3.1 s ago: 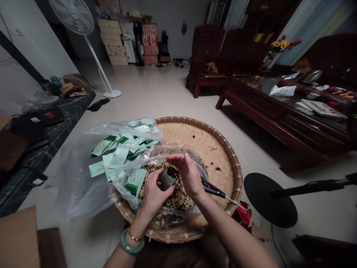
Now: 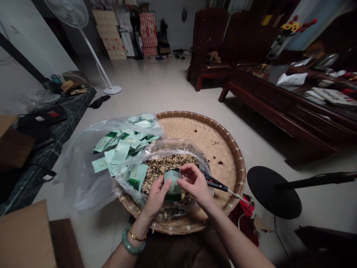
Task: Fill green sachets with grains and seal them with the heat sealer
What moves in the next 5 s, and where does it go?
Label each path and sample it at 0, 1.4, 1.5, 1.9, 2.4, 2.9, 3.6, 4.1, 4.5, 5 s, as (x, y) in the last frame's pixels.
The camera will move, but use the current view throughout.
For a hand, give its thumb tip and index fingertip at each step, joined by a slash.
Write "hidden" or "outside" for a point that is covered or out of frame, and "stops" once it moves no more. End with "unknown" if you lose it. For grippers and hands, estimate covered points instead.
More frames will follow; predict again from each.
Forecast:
green sachet: (173, 185) (173, 190) (171, 191) (173, 193) (174, 193) (175, 198) (174, 193) (175, 194) (176, 196) (175, 189)
black handheld heat sealer: (214, 182) (214, 182) (214, 182) (214, 182) (214, 182) (214, 182) (201, 178) (206, 183) (199, 187) (205, 174)
left hand: (171, 179)/(176, 176) (173, 179)/(171, 176) (174, 180)/(172, 178) (174, 181)/(173, 180) (172, 179)/(172, 181) (183, 191)/(181, 188) (181, 188)/(180, 187) (183, 190)/(182, 189) (182, 195)/(180, 195) (180, 190)/(179, 184)
right hand: (177, 180)/(181, 172) (178, 180)/(180, 180) (176, 182)/(177, 179) (176, 182)/(177, 183) (178, 179)/(176, 179) (177, 181)/(177, 183) (205, 185)/(201, 170) (207, 195)/(201, 177) (200, 198)/(193, 184) (205, 185)/(201, 173)

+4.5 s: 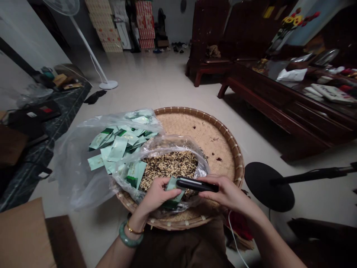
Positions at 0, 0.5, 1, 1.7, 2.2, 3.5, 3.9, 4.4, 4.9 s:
green sachet: (174, 193) (173, 186) (175, 186) (176, 185) (173, 181) hidden (88, 167) stops
green sachet: (136, 173) (136, 173) (136, 173) (136, 173) (136, 173) (136, 173) (135, 170) (151, 178) (146, 178)
black handheld heat sealer: (198, 185) (204, 171) (188, 172) (190, 172) (203, 174) (196, 178) (212, 180) stops
left hand: (180, 192)/(178, 192) (179, 187)/(178, 181) (181, 184)/(181, 178) (183, 184)/(181, 178) (178, 180)/(176, 173) (136, 165)/(131, 158) (138, 169)/(138, 162) (149, 168)/(146, 164) (143, 168)/(143, 170)
right hand: (198, 195)/(192, 181) (203, 182)/(199, 170) (187, 179)/(183, 170) (189, 180)/(186, 170) (204, 181)/(203, 169) (191, 169)/(189, 171) (184, 174)/(182, 179) (163, 171)/(158, 158) (155, 158)/(149, 150)

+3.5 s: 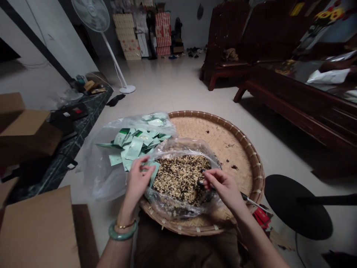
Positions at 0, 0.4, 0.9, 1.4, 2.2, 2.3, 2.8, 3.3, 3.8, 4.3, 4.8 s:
green sachet: (152, 172) (150, 169) (166, 178) (161, 178) (178, 178) (178, 177) (186, 177) (185, 176) (180, 179) (151, 172) (150, 170)
black handheld heat sealer: (211, 183) (228, 187) stops
left hand: (152, 165)/(147, 157) (152, 168)/(153, 162) (164, 169)/(161, 164) (159, 167)/(158, 170) (178, 178)/(177, 169) (178, 180)/(178, 176) (178, 182)/(182, 180) (178, 183)/(175, 165) (176, 183)/(181, 172) (157, 172)/(151, 162) (155, 171)/(149, 163)
right hand: (206, 173)/(203, 176) (198, 178)/(195, 183) (177, 173)/(173, 159) (169, 159)/(164, 151) (186, 175)/(184, 177) (191, 176)/(189, 178) (193, 184)/(190, 182) (195, 173)/(188, 183) (192, 173)/(181, 183) (169, 198)/(173, 170) (158, 179)/(157, 168)

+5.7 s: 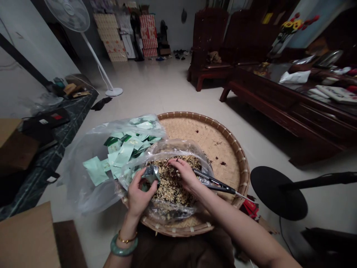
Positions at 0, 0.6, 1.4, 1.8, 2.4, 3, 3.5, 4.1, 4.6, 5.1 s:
green sachet: (149, 178) (170, 175) (168, 177) (169, 178) (168, 180) (165, 181) (166, 180) (166, 184) (163, 184) (157, 183)
left hand: (154, 179)/(148, 168) (170, 179)/(169, 167) (170, 179)/(170, 166) (172, 180)/(171, 167) (170, 181)/(174, 173) (167, 179)/(169, 172) (171, 184)/(163, 158) (166, 187)/(166, 165) (167, 188)/(166, 175) unknown
right hand: (171, 162)/(169, 163) (198, 147)/(190, 149) (189, 151)/(173, 155) (186, 150)/(171, 153) (179, 153)/(163, 156) (173, 166)/(169, 160) (167, 180)/(166, 183) (174, 191)/(172, 198) (175, 182)/(169, 184) (155, 168)/(152, 163)

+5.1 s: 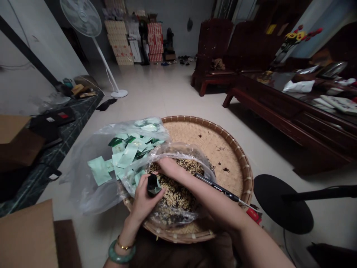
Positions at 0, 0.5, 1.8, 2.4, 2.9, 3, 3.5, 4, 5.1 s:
green sachet: (160, 186) (154, 185) (171, 185) (173, 186) (176, 193) (176, 193) (175, 191) (175, 191) (183, 189)
black handheld heat sealer: (219, 189) (219, 189) (219, 189) (219, 189) (219, 189) (219, 189) (216, 189) (214, 180) (212, 179)
right hand: (157, 170)/(155, 165) (165, 172)/(161, 172) (180, 179)/(182, 183) (177, 180)/(178, 178) (177, 180)/(181, 184) (178, 180)/(182, 184) (196, 190)/(194, 173) (208, 187)/(205, 174) (201, 179)/(196, 174)

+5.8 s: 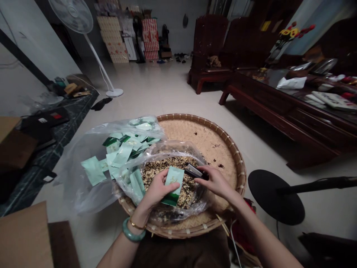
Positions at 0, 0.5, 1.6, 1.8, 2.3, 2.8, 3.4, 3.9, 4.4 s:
green sachet: (173, 186) (174, 194) hidden hidden hidden hidden hidden hidden hidden
green sachet: (137, 183) (137, 183) (136, 183) (134, 184) (163, 187) (162, 191) (146, 175) (166, 179) (170, 187)
black handheld heat sealer: (198, 173) (214, 187) (194, 177) (196, 178) (206, 184) stops
left hand: (182, 184)/(179, 177) (179, 177)/(175, 182) (139, 180)/(134, 168) (133, 179)/(130, 168) (160, 181)/(161, 170) (160, 181)/(158, 168) (146, 177)/(147, 164) (162, 186)/(167, 171) (165, 192)/(170, 179)
right hand: (195, 179)/(195, 170) (177, 176)/(179, 180) (191, 176)/(189, 170) (197, 177)/(194, 172) (167, 180)/(162, 165) (167, 178)/(161, 171) (154, 172)/(152, 173) (162, 181)/(163, 178) (172, 183)/(165, 186)

